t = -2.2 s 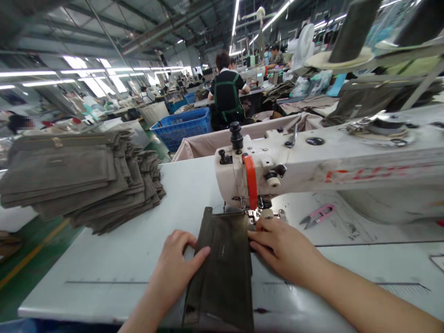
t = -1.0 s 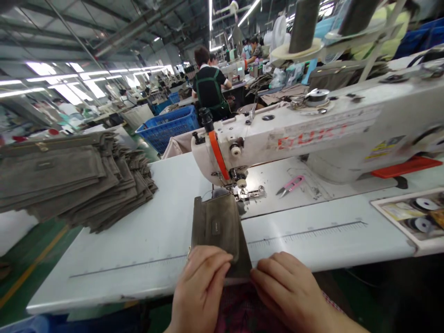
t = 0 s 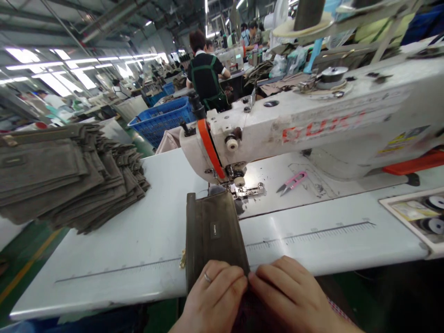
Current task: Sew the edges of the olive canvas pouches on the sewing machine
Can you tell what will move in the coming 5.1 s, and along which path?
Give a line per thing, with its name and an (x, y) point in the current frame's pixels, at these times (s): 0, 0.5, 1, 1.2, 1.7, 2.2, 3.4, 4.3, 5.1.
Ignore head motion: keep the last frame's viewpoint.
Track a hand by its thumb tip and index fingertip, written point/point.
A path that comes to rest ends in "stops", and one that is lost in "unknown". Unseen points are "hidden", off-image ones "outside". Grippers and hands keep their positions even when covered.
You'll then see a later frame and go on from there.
olive canvas pouch: (215, 240) (212, 226) (210, 214) (210, 208) (207, 194) (203, 178) (197, 217) (201, 222) (201, 206)

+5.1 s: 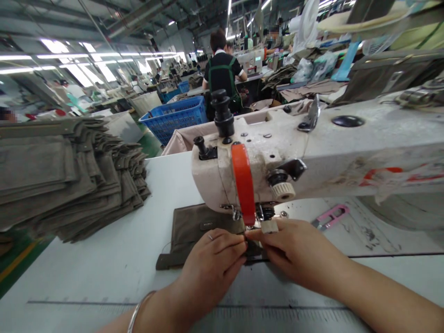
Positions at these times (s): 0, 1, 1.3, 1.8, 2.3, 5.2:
olive canvas pouch: (207, 233) (205, 205) (204, 204) (203, 214) (204, 208) hidden
left hand: (244, 258)/(252, 248) (232, 232)/(239, 231) (235, 232)/(240, 231) (242, 234)/(247, 234) (240, 226)/(244, 225) (37, 185)/(32, 167)
right hand: (267, 245)/(253, 245) (271, 222)/(273, 227) (261, 230)/(270, 234) (255, 237)/(250, 238) (258, 228)/(252, 227) unknown

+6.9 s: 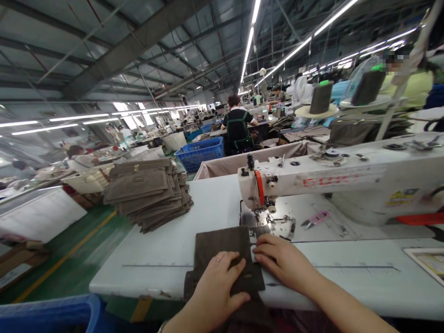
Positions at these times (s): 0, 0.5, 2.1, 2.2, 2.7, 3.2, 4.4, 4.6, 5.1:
olive canvas pouch: (225, 264) (247, 301) (236, 232) stops
left hand: (248, 302)/(248, 266) (247, 285)/(250, 271) (252, 210)/(249, 208) (253, 214)/(252, 212) (255, 227)/(261, 226) (255, 231)/(262, 227) (264, 252)/(265, 234) (257, 245)/(266, 235) (261, 243)/(268, 235)
right hand: (258, 256)/(256, 260) (265, 291)/(270, 293) (256, 233)/(256, 237) (261, 234)/(259, 238) (264, 236)/(259, 238) (265, 232)/(260, 238) (293, 238)/(279, 235) (282, 226)/(275, 224) (271, 250)/(266, 253)

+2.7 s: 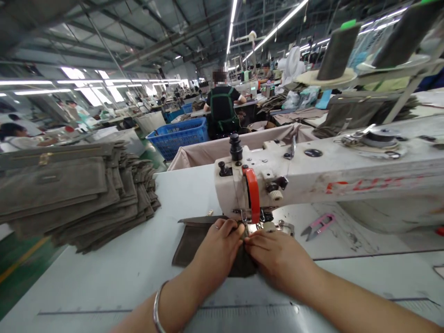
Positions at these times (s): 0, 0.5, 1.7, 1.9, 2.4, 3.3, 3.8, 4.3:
olive canvas pouch: (214, 246) (214, 246) (215, 245) (215, 245) (214, 245) (217, 230) (215, 230) (213, 214)
left hand: (241, 238)/(248, 235) (241, 244)/(250, 237) (253, 280)/(255, 251) (244, 268)/(256, 252) (249, 263)/(259, 250) (247, 256)/(254, 257) (248, 261)/(256, 258) (244, 239)/(250, 238)
right hand: (253, 250)/(246, 252) (255, 248)/(248, 256) (293, 255)/(274, 254) (276, 234)/(268, 233) (263, 277)/(256, 280) (264, 264)/(261, 272) (266, 261)/(257, 267) (263, 248)/(249, 242)

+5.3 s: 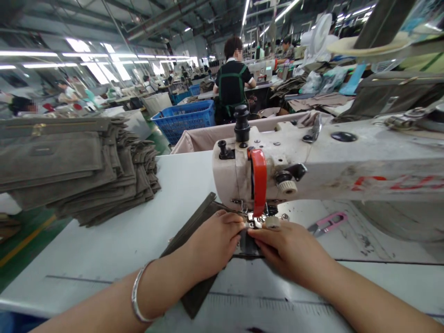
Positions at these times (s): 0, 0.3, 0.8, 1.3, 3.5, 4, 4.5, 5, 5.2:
olive canvas pouch: (201, 252) (210, 267) (215, 269) (215, 269) (221, 241) (223, 218) (220, 197) (218, 192) (218, 193)
left hand: (239, 235)/(249, 228) (231, 250)/(245, 232) (205, 241)/(201, 225) outside (243, 301)/(255, 295) (241, 262)/(252, 260) (242, 230)/(249, 230) (239, 219)/(246, 221) (238, 218)/(245, 220)
right hand: (259, 240)/(248, 235) (259, 241)/(250, 239) (251, 253)/(247, 246) outside (266, 307)/(248, 295) (258, 270)/(246, 263) (258, 246)/(247, 235) (254, 239)/(244, 236) (254, 239)/(243, 236)

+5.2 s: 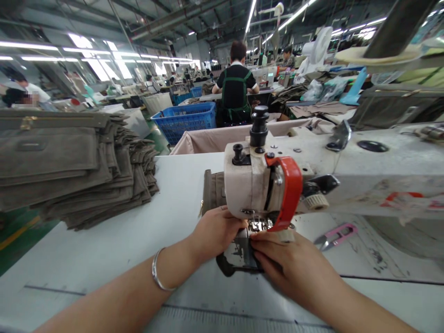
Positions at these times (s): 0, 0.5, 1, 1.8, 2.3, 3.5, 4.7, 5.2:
olive canvas pouch: (221, 198) (209, 260) (211, 258) (214, 231) (214, 227) (212, 220) (211, 215) (212, 214)
left hand: (242, 226)/(248, 229) (260, 328)/(253, 266) (256, 299)/(262, 276) (248, 256)/(255, 246) (251, 250)/(256, 247) (240, 246)/(249, 243) (248, 233)/(255, 237) (246, 233)/(253, 234)
right hand: (259, 250)/(247, 246) (267, 258)/(250, 251) (271, 257)/(252, 251) (278, 247)/(272, 255) (272, 255)/(260, 254) (263, 247)/(263, 253) (265, 239)/(255, 239) (264, 236)/(259, 236)

